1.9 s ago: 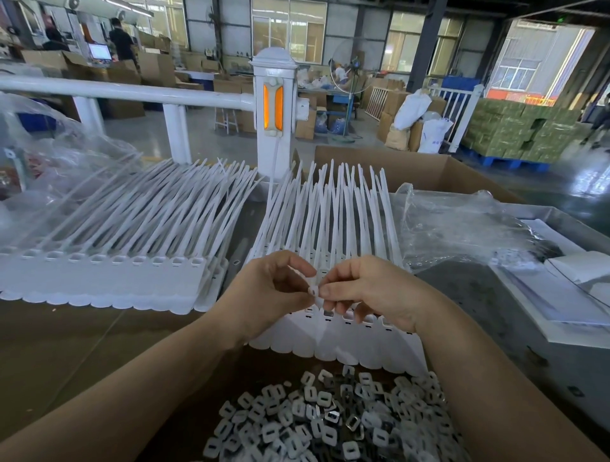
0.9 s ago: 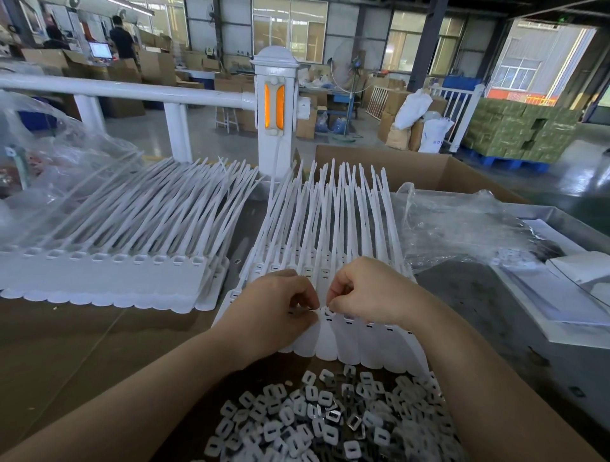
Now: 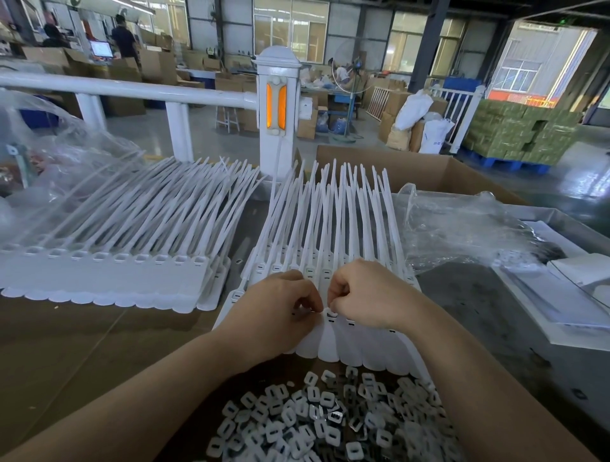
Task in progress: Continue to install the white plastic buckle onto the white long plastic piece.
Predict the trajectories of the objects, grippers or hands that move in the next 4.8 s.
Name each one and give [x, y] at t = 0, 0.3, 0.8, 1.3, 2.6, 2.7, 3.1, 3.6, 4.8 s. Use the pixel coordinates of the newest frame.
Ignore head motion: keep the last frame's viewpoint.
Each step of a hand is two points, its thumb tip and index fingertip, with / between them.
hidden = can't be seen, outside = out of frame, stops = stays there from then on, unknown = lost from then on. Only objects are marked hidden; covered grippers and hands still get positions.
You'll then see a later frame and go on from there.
small metal locking clip: hidden hidden hidden hidden hidden [335, 311] [324, 293] [323, 289] [336, 305]
left hand: [317, 310]/[324, 307] [321, 312]/[330, 308] [318, 314]/[333, 304] [318, 317]/[344, 306] [349, 341]/[341, 342] [334, 309]/[329, 309] [311, 298]/[314, 299] [318, 293]/[313, 301] [323, 296]/[324, 302]
right hand: [336, 302]/[327, 304] [333, 304]/[325, 305] [329, 309]/[326, 306] [339, 288]/[331, 290] [338, 281]/[334, 287] [338, 278]/[336, 286] [323, 291]/[326, 296] [321, 290]/[324, 294] [333, 294]/[336, 308]

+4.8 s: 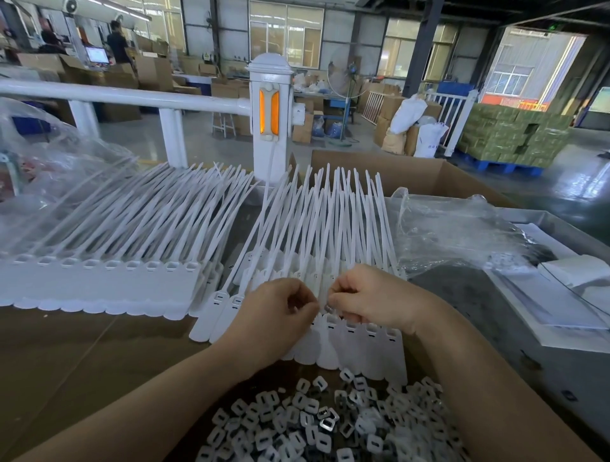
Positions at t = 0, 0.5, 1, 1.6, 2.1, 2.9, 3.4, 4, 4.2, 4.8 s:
white plastic buckle: [347, 375] [347, 375] [347, 375] [347, 375] [342, 359] [332, 311] [331, 321] stops
left hand: [316, 301]/[316, 307] [319, 315]/[322, 314] [319, 315]/[323, 310] [340, 349]/[356, 337] [342, 347]/[348, 348] [323, 320]/[325, 317] [323, 324]/[327, 323] [325, 323]/[346, 311] [320, 335]/[341, 322] [346, 438]/[367, 388]
right hand: [325, 299]/[329, 313] [328, 305]/[334, 319] [330, 312]/[335, 315] [326, 294]/[331, 305] [327, 295]/[330, 307] [330, 309]/[331, 310] [330, 313]/[331, 315] [333, 292]/[343, 310] [333, 290]/[342, 310] [336, 288]/[342, 308]

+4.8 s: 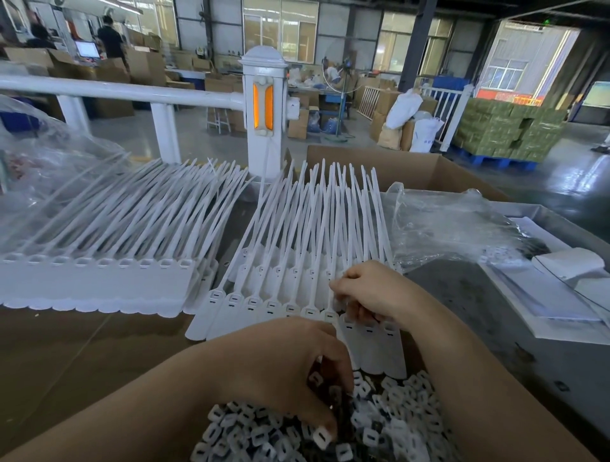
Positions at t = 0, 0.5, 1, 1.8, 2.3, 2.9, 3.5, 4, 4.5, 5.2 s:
small metal locking clip: hidden hidden hidden [307, 291] [310, 285] [332, 284] [337, 301] [341, 311] stops
left hand: [342, 433]/[363, 383] [332, 397]/[339, 377] [349, 401]/[342, 400] [303, 285]/[307, 298] [303, 285]/[306, 294] [337, 365]/[343, 307] [327, 325]/[321, 284] [326, 323]/[319, 280] [325, 322]/[319, 280] [347, 386]/[356, 373]
right hand: [331, 284]/[337, 303] [332, 283]/[337, 305] [331, 281]/[336, 301] [303, 303]/[309, 288] [306, 286]/[312, 289] [334, 284]/[335, 287] [344, 303]/[338, 300] [343, 314]/[347, 313] [337, 307]/[345, 310] [338, 311]/[346, 311]

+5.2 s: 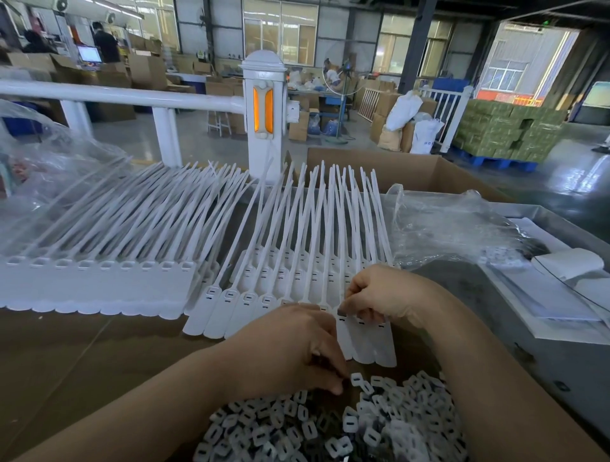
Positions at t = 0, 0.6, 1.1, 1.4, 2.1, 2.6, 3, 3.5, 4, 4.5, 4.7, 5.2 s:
white plastic buckle: [341, 379] [311, 288] [316, 287] [340, 303] [341, 311] [342, 312] [342, 312] [342, 312] [342, 312] hidden hidden hidden
left hand: [348, 385]/[357, 373] [305, 281]/[312, 289] [313, 282]/[314, 297] [323, 307]/[328, 300] [327, 319]/[336, 306] [325, 319]/[349, 300] [324, 317]/[351, 299] [338, 386]/[341, 379] [326, 315]/[326, 325] [316, 316]/[311, 306] [317, 322]/[312, 310] [311, 326]/[310, 315]
right hand: [339, 312]/[347, 311] [327, 282]/[327, 285] [317, 289]/[318, 292] [342, 303]/[347, 308] [343, 314]/[353, 317] [343, 292]/[354, 307] [343, 290]/[349, 307] [342, 289]/[352, 307] [331, 279]/[339, 295] [324, 324]/[319, 309] [320, 327]/[315, 312] [322, 321]/[321, 319]

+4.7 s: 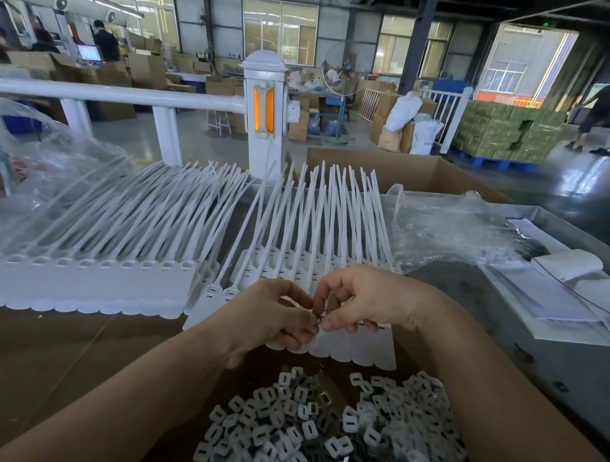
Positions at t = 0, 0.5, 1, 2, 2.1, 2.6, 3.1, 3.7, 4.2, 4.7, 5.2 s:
small metal locking clip: [319, 320] [317, 323] [319, 320] [319, 325] [319, 323] [319, 319] [324, 311] [320, 307] [317, 301] [332, 306] [360, 314]
small metal locking clip: [317, 321] [316, 323] [318, 322] [318, 325] [318, 325] [318, 321] [317, 329] [324, 336] [324, 336] [324, 336] [329, 329]
left hand: [317, 322]/[312, 310] [311, 326]/[310, 315] [320, 330]/[318, 312] [323, 330]/[320, 322] [322, 330]/[319, 320] [324, 326]/[321, 314] [319, 323]/[318, 312] [312, 302]/[312, 310] [313, 299]/[311, 286] [330, 319]/[328, 300] [332, 317]/[336, 300]
right hand: [320, 327]/[315, 312] [322, 321]/[320, 320] [322, 315]/[323, 319] [322, 330]/[322, 318] [324, 326]/[323, 318] [322, 324]/[321, 316] [326, 313]/[326, 311] [323, 310]/[324, 308] [319, 298]/[319, 299] [338, 308]/[335, 308] [367, 316]/[369, 316]

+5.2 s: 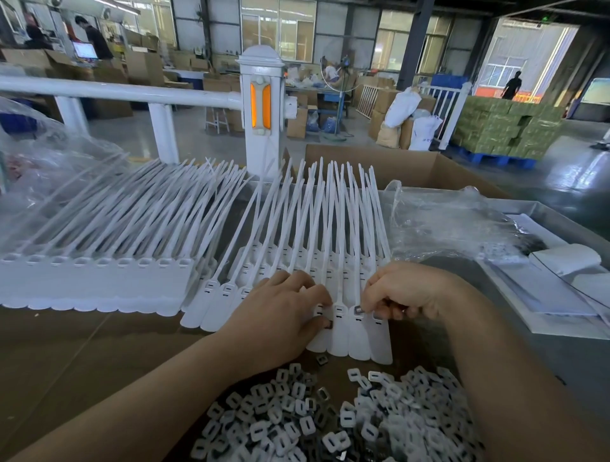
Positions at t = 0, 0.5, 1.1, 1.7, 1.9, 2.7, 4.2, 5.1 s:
small metal locking clip: [328, 325] [329, 325] [333, 326] [330, 305] [343, 303] [379, 302] hidden [381, 318]
left hand: [330, 313]/[334, 296] [325, 314]/[332, 301] [338, 323]/[345, 315] [331, 303]/[332, 302] [336, 302]/[343, 302] [378, 301]/[379, 300] [388, 302]/[382, 303] [371, 320]/[390, 313]
right hand: [365, 312]/[368, 312] [363, 318]/[374, 320] [349, 271]/[354, 278] [347, 271]/[352, 281] [348, 271]/[352, 281] [363, 270]/[356, 277] [356, 263]/[358, 274] [357, 261]/[358, 274]

